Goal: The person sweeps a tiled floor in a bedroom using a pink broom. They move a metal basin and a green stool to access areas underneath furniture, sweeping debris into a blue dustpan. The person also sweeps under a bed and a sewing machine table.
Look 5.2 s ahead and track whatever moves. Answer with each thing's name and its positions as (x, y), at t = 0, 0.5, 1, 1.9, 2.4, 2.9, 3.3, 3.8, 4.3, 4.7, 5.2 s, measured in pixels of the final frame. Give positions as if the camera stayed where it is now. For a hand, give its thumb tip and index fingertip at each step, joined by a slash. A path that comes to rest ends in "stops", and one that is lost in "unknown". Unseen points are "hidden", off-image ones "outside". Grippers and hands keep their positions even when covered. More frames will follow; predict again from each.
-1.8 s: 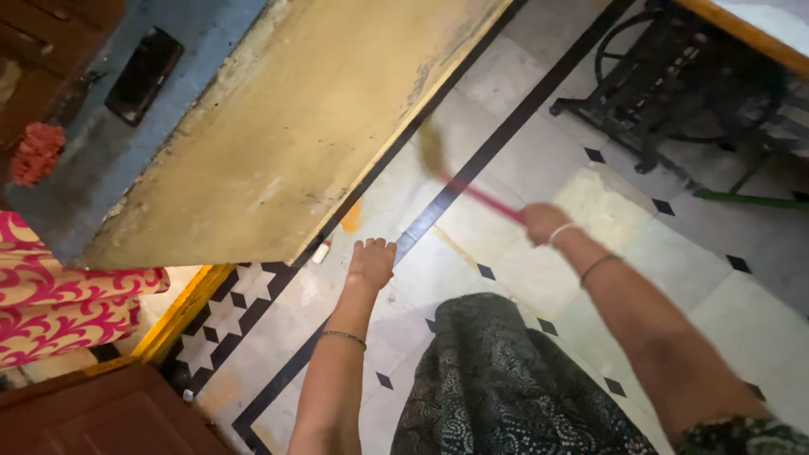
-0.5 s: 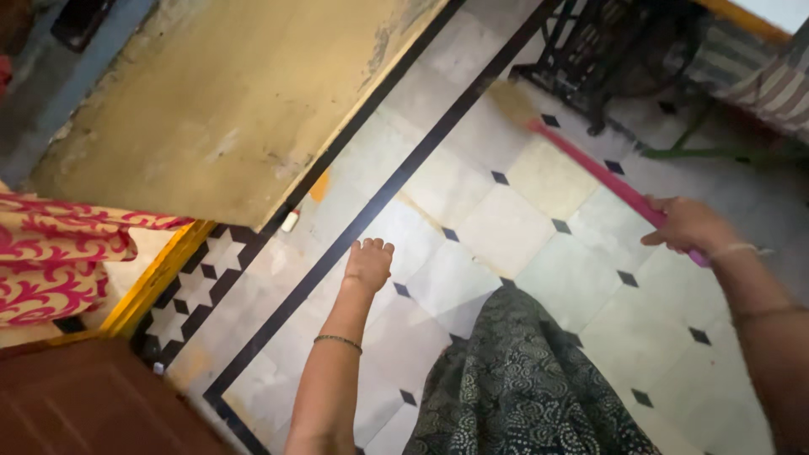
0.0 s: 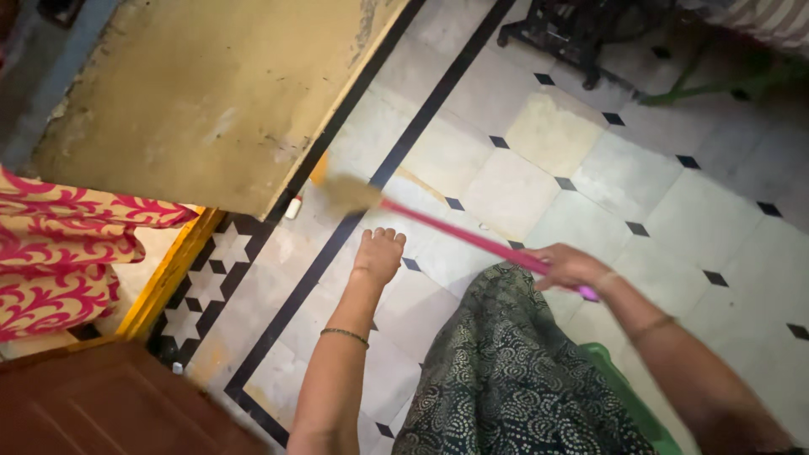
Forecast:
pink-handled broom: (449, 230) (438, 270) (552, 110) outside outside outside outside outside outside outside outside
left hand: (396, 263)/(395, 241) (390, 280)/(385, 257) (390, 169)/(388, 142) outside outside outside outside outside outside outside outside
right hand: (538, 287)/(522, 250) (509, 322)/(495, 285) (536, 167)/(542, 169) (471, 8)/(467, 12) outside outside outside outside outside outside outside

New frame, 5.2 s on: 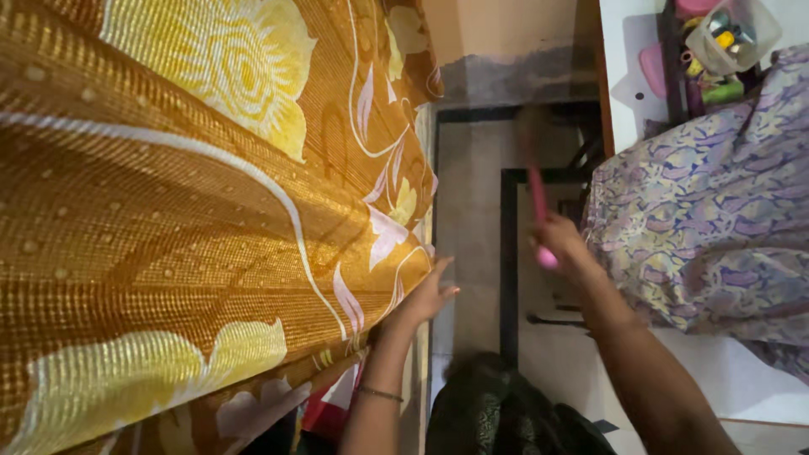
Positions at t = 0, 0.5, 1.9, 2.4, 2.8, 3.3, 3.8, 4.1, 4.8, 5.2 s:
pink-handled broom: (536, 187) (507, 157) (540, 196) (511, 177) (521, 163) (545, 165) (550, 185) (550, 137) (553, 137) (575, 218)
left hand: (458, 290)/(450, 256) (451, 293)/(442, 261) (481, 267)/(473, 244) (468, 274)/(460, 253) (479, 275)/(471, 254) (479, 284)/(468, 264) (491, 307)/(471, 286) (489, 323)/(471, 302) (505, 321)/(486, 301) (515, 331)/(496, 311)
right hand: (530, 231)/(530, 224) (546, 200)/(553, 206) (528, 250)/(528, 245) (549, 228)/(553, 230) (583, 207)/(583, 207) (652, 220)/(631, 196) (640, 208)/(612, 182) (632, 174)/(621, 154) (643, 170)/(631, 145) (706, 216)/(675, 193)

